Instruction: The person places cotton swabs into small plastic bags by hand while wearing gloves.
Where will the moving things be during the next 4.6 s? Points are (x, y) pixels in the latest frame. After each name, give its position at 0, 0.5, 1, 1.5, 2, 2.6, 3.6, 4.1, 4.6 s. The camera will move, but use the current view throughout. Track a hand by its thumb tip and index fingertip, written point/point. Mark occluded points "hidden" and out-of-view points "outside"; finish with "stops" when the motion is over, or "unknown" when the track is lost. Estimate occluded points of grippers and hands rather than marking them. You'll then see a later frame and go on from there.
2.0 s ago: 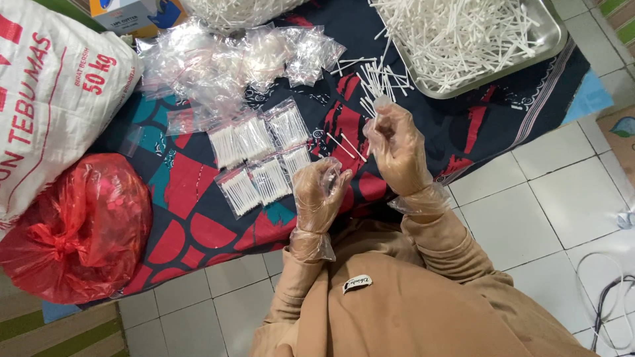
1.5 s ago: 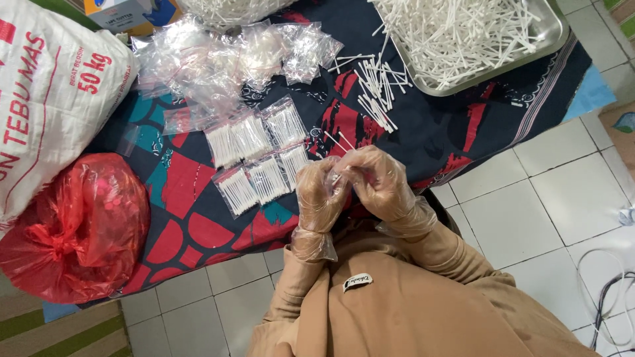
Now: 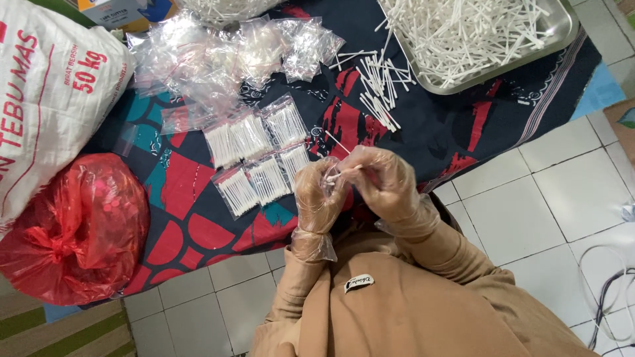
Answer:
left hand: (344, 174)/(331, 160) (331, 177)/(327, 158) (340, 170)/(326, 163) (347, 170)/(336, 161) (333, 172)/(336, 155) (339, 186)/(347, 173) (345, 179)/(340, 179) (339, 177)/(332, 188) (337, 173)/(333, 182)
right hand: (342, 167)/(341, 176) (323, 182)/(327, 181) (333, 147)/(335, 141) (354, 133)/(348, 117) (335, 169)/(328, 165) (335, 185)/(328, 154) (344, 181)/(351, 178) (340, 174)/(342, 168) (342, 172)/(341, 169)

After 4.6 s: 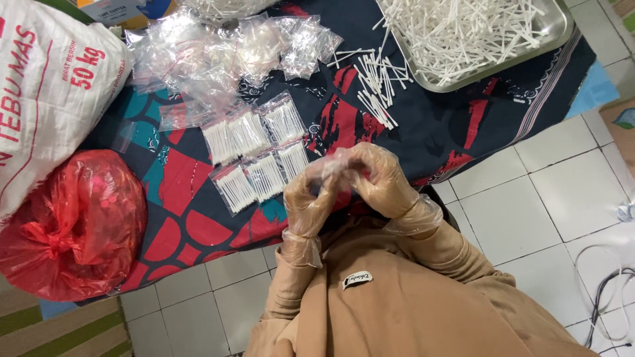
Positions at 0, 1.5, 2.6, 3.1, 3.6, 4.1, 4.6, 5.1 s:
small clear zip bag of cotton swabs: (337, 171) (333, 168) (339, 180) (341, 179) (342, 181) (346, 182) (339, 176) (339, 176)
left hand: (335, 167)/(331, 176) (342, 177)/(335, 166) (348, 186)/(350, 189) (348, 184)/(350, 183) (358, 185)/(354, 176) (367, 192)/(366, 182) (351, 185)/(359, 160) (343, 185)/(357, 158)
right hand: (340, 167)/(340, 164) (335, 175)/(339, 171) (348, 173)/(345, 169) (350, 173)/(351, 170) (352, 179)/(346, 178) (354, 183)/(359, 180) (382, 113)/(391, 110) (386, 122)/(395, 122)

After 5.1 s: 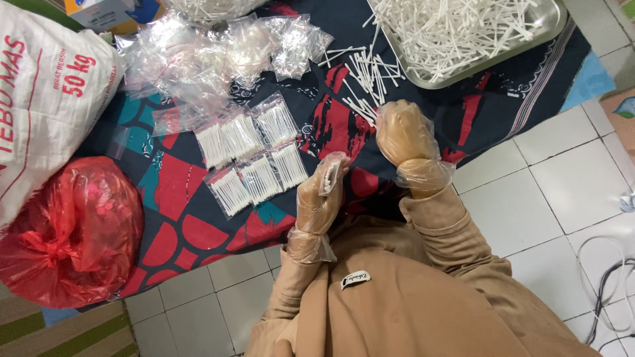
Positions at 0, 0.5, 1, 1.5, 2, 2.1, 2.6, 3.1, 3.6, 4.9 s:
white cotton swab: hidden (366, 142) (354, 153) (340, 183) hidden hidden hidden hidden hidden hidden
white cotton swab: hidden hidden hidden hidden hidden hidden hidden hidden (337, 143) (330, 192)
left hand: (334, 186)/(347, 158) (329, 179)/(343, 158) (341, 170)/(346, 158) (341, 177)/(352, 156) (358, 188)/(355, 169) (356, 186)/(354, 167) (345, 171)/(349, 156) (342, 172)/(342, 156) (329, 175)/(337, 147) (351, 181)/(354, 171)
right hand: (378, 120)/(388, 119) (382, 150)/(387, 152) (362, 158)/(365, 154) (341, 182)/(338, 181) (326, 185)/(323, 184) (322, 187)/(325, 182) (366, 118)/(377, 113) (377, 112)/(384, 114) (355, 149)/(353, 142) (330, 181)/(326, 184)

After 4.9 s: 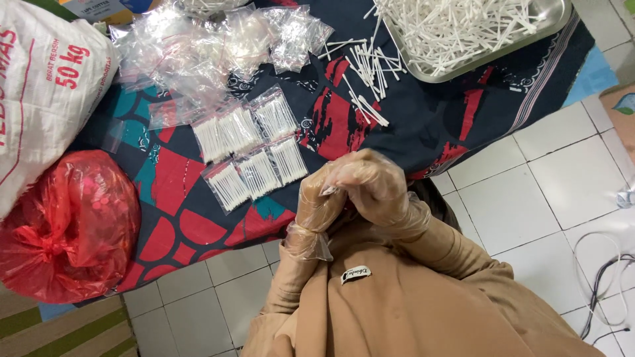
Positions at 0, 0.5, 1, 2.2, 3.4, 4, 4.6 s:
small clear zip bag of cotton swabs: (330, 182) (333, 181) (328, 179) (330, 172) (314, 174) (326, 175) (327, 180)
white cotton swab: hidden hidden hidden hidden (336, 154) (333, 175) hidden
left hand: (352, 176)/(354, 167) (344, 175)/(349, 165) (333, 171)/(341, 158) (343, 172)/(342, 159) (330, 162)/(329, 157) (341, 166)/(342, 158) (341, 176)/(339, 152)
right hand: (330, 177)/(327, 180) (346, 168)/(344, 163) (332, 169)/(333, 169) (370, 114)/(374, 105) (353, 154)/(348, 149) (348, 170)/(343, 175) (330, 182)/(329, 179)

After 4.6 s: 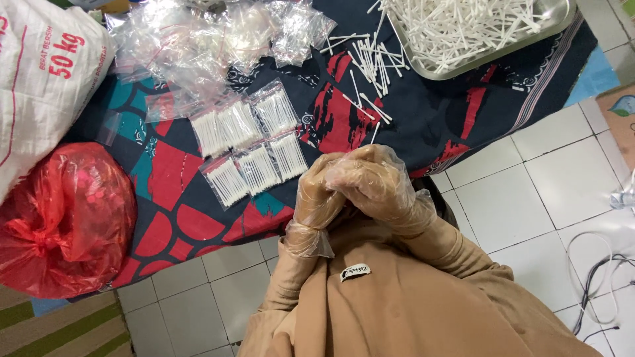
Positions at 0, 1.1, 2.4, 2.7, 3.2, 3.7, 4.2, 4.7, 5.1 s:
small clear zip bag of cotton swabs: (330, 177) (318, 159) (325, 160) (332, 163) (341, 167) (341, 169) (333, 172) (336, 181) (337, 184)
white cotton swab: (375, 134) (375, 134) (372, 166) (368, 165) (357, 159) hidden hidden hidden hidden
left hand: (344, 172)/(343, 148) (321, 155)/(324, 146) (328, 162)/(328, 162) (340, 165)/(336, 159) (346, 172)/(350, 159) (347, 181)/(349, 176) (332, 171)/(335, 172) (330, 175)/(333, 182) (326, 174)/(331, 178)
right hand: (334, 178)/(333, 175) (343, 168)/(341, 160) (366, 151)/(369, 131) (377, 150)/(384, 140) (384, 153)/(390, 156) (339, 164)/(339, 168) (348, 162)/(350, 136) (343, 165)/(346, 156) (333, 177)/(336, 177)

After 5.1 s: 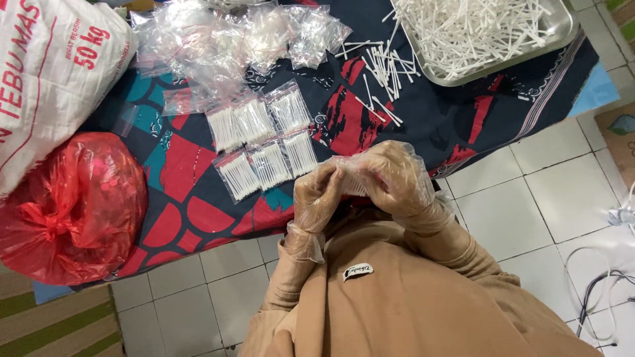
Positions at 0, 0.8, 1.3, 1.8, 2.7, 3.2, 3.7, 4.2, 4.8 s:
left hand: (340, 167)/(344, 171) (356, 183)/(361, 175) (354, 176)/(353, 168) (351, 168)/(351, 162) (355, 170)/(354, 165) (359, 161)/(358, 165) (352, 173)/(353, 168) (352, 170)/(357, 166) (354, 165)/(358, 165)
right hand: (349, 168)/(352, 168) (356, 167)/(356, 165) (354, 171)/(354, 167) (356, 168)/(356, 166) (358, 165)/(358, 163) (374, 153)/(369, 153) (360, 171)/(356, 170) (364, 168)/(358, 170) (367, 161)/(355, 157)

